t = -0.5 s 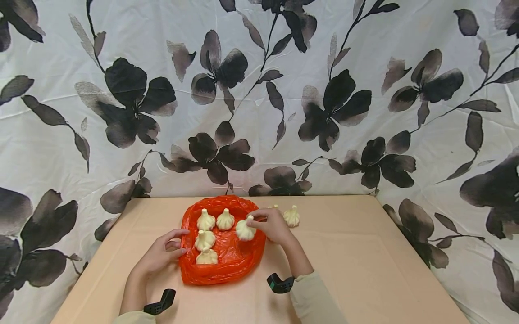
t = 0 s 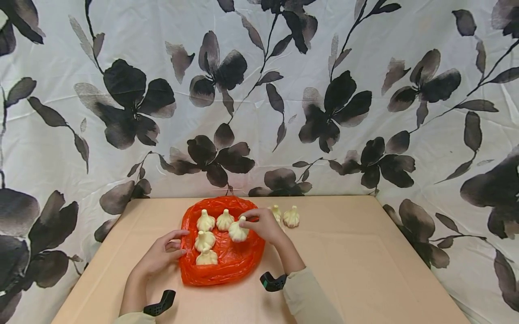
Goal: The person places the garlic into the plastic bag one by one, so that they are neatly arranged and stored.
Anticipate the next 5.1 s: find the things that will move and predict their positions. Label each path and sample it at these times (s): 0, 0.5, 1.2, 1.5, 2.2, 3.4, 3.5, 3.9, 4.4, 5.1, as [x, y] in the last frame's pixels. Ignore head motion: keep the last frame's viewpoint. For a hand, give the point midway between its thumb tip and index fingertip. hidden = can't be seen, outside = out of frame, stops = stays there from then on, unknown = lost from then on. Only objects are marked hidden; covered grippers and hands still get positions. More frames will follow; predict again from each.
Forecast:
white garlic bulb: [238, 231] [236, 231] [229, 237] [225, 241] [223, 243] [227, 238] stops
right hand: [237, 223] [234, 222] [226, 229] [222, 233] [219, 236] [231, 226] [232, 225] [236, 226] [242, 226] [255, 224]

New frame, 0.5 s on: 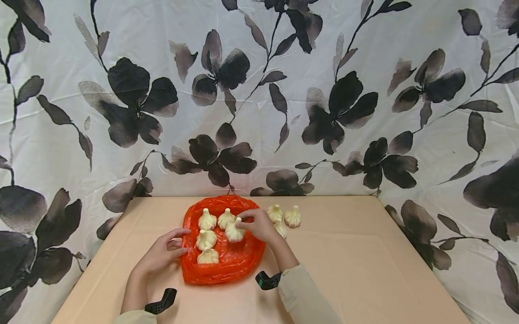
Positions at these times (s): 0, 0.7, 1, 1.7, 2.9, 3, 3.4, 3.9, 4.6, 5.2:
white garlic bulb: [235, 232] [228, 238] [224, 242] [222, 245] [226, 240] stops
right hand: [233, 224] [225, 231] [220, 234] [218, 237] [230, 227] [231, 227] [235, 227] [241, 228] [255, 227] [266, 222]

